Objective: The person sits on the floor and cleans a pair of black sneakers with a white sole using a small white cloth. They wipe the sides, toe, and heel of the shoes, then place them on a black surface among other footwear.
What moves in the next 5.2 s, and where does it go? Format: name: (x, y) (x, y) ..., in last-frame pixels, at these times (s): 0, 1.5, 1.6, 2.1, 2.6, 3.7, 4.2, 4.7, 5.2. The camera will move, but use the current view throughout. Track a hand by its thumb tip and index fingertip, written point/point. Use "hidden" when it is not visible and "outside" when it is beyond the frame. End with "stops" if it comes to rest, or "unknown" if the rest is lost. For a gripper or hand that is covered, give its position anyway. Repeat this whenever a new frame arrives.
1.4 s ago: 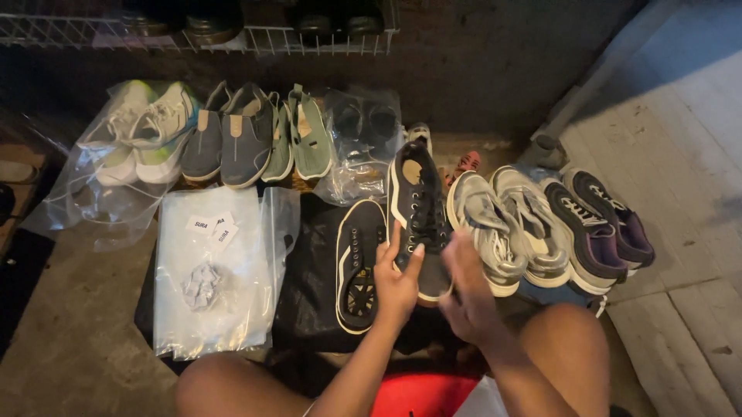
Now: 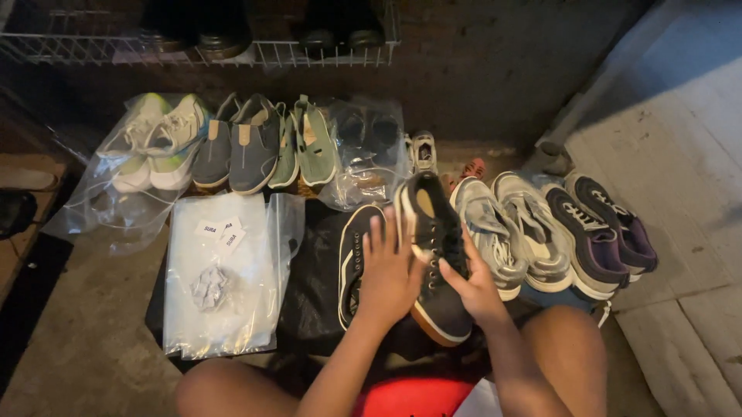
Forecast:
black sneaker with laces: (434, 257) (427, 240) stops
black sneaker without laces: (357, 264) (359, 256) (358, 255) (359, 258) (324, 266) (376, 275) (380, 271) (384, 274) (384, 276)
left hand: (434, 260)/(420, 220) (403, 310)/(341, 257) (395, 311)/(342, 258) (359, 303)/(360, 252) (305, 292)/(332, 248) (387, 267)/(357, 238) (371, 258)/(352, 241) (366, 266)/(368, 246) (387, 288)/(367, 245)
right hand: (442, 260)/(459, 216) (394, 306)/(329, 250) (393, 304)/(328, 252) (387, 293)/(328, 250) (342, 294)/(323, 232) (386, 278)/(398, 244) (402, 267)/(397, 233) (410, 265)/(396, 240) (380, 272)/(382, 244)

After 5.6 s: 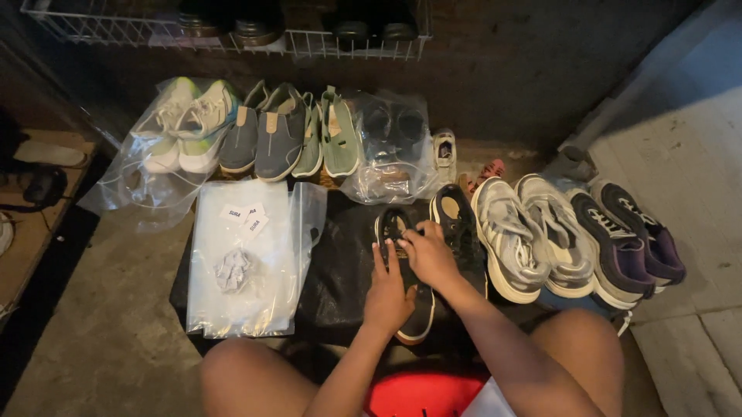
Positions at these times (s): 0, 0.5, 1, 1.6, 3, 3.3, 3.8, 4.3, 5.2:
loose black shoelace: (395, 229) (400, 217) (438, 235) (396, 235) (446, 257) (443, 274) (457, 280) (460, 263) (471, 231)
left hand: (414, 289)/(388, 243) (411, 263)/(380, 228) (399, 239)/(403, 233) (379, 227)/(391, 221) (426, 253)/(435, 234) (428, 250)/(437, 243) (451, 260)/(464, 265) (481, 280)/(484, 274) (400, 259)/(405, 242)
right hand: (403, 245)/(406, 241) (419, 211)/(411, 223) (473, 180)/(462, 198) (408, 252)/(398, 249) (452, 252)/(437, 240) (450, 286)/(428, 262) (467, 256)/(434, 245) (478, 256)/(455, 257) (480, 238)/(481, 230)

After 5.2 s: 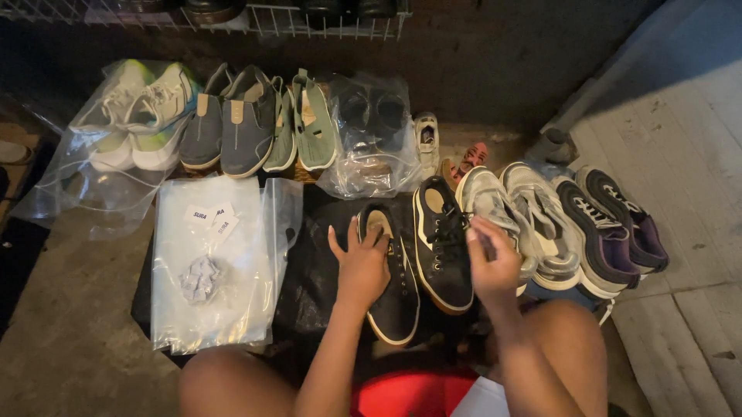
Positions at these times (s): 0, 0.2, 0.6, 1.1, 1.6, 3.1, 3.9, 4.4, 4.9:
left hand: (382, 258)/(387, 239) (386, 262)/(391, 241) (386, 244)/(389, 229) (394, 245)/(386, 248) (398, 261)/(392, 257) (402, 262)/(397, 257) (402, 264)/(396, 246) (404, 261)/(405, 240) (394, 254)/(404, 246)
right hand: (465, 234)/(466, 225) (414, 266)/(418, 245) (395, 273)/(401, 252) (401, 272)/(402, 252) (400, 271)/(407, 243) (396, 278)/(407, 243) (402, 279)/(408, 243) (411, 279)/(406, 246) (395, 280)/(409, 242)

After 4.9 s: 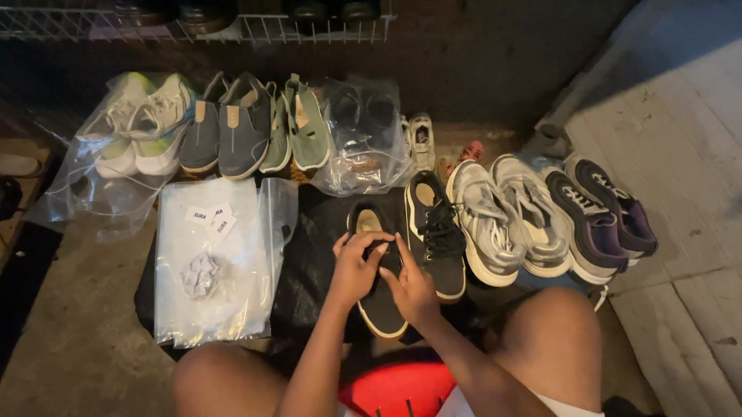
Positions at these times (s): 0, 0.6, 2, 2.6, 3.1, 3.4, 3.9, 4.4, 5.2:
left hand: (384, 246)/(393, 238) (391, 256)/(388, 248) (377, 256)/(370, 231) (379, 251)/(375, 228) (373, 250)/(370, 236) (368, 246)/(369, 232) (373, 248)/(368, 229) (371, 245)/(363, 225) (363, 240)/(358, 228)
right hand: (387, 273)/(400, 236) (393, 272)/(396, 237) (392, 259)/(396, 251) (380, 262)/(398, 251) (399, 249)/(395, 250) (385, 254)/(395, 251) (384, 256)/(392, 251) (402, 247)/(399, 250) (374, 288)/(376, 256)

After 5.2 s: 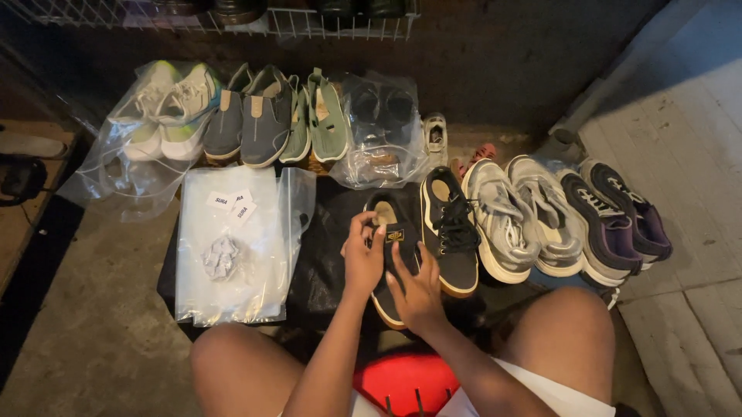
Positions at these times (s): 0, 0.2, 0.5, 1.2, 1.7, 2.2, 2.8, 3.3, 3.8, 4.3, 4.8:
black sneaker without laces: (393, 257) (391, 256) (390, 250) (391, 253) (390, 251) (391, 256) (387, 250) (390, 251) (388, 241) (389, 234) (388, 234)
left hand: (381, 231)/(376, 219) (380, 229)/(377, 215) (401, 257)/(395, 227) (401, 277)/(392, 240) (390, 281)/(384, 237) (388, 275)/(376, 233) (392, 288)/(394, 259) (390, 287)/(385, 257) (396, 275)/(390, 255) (399, 267)/(382, 248) (405, 268)/(386, 250)
right hand: (389, 278)/(392, 248) (394, 291)/(388, 264) (400, 297)/(393, 262) (400, 279)/(400, 239) (410, 280)/(398, 240) (407, 275)/(398, 237) (401, 286)/(393, 260) (399, 303)/(396, 272) (410, 279)/(408, 260) (421, 271)/(420, 252) (423, 262)/(407, 241)

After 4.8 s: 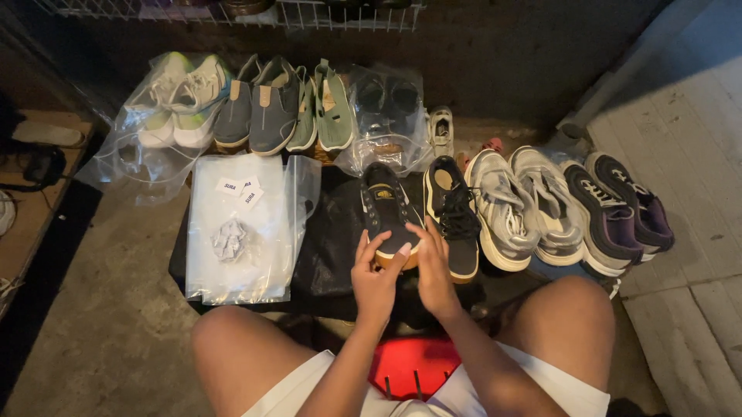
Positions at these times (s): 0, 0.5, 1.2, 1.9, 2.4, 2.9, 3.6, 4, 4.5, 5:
black sneaker without laces: (390, 217) (387, 216) (387, 214) (389, 211) (385, 212) (384, 215) (390, 221) (394, 228) (390, 211) (413, 263)
left hand: (405, 248)/(388, 232) (387, 243)/(384, 232) (401, 250)/(402, 234) (411, 254)/(410, 223) (387, 242)/(367, 219) (379, 245)/(362, 225) (415, 246)/(398, 221) (414, 243)/(385, 216) (433, 269)/(394, 204) (390, 321)/(415, 263)
right hand: (423, 243)/(409, 224) (422, 240)/(407, 219) (413, 241)/(413, 220) (417, 245)/(417, 223) (389, 260)/(379, 241) (384, 276)/(372, 246) (418, 242)/(433, 222) (425, 243)/(443, 227) (426, 262)/(446, 234) (433, 255)/(449, 201)

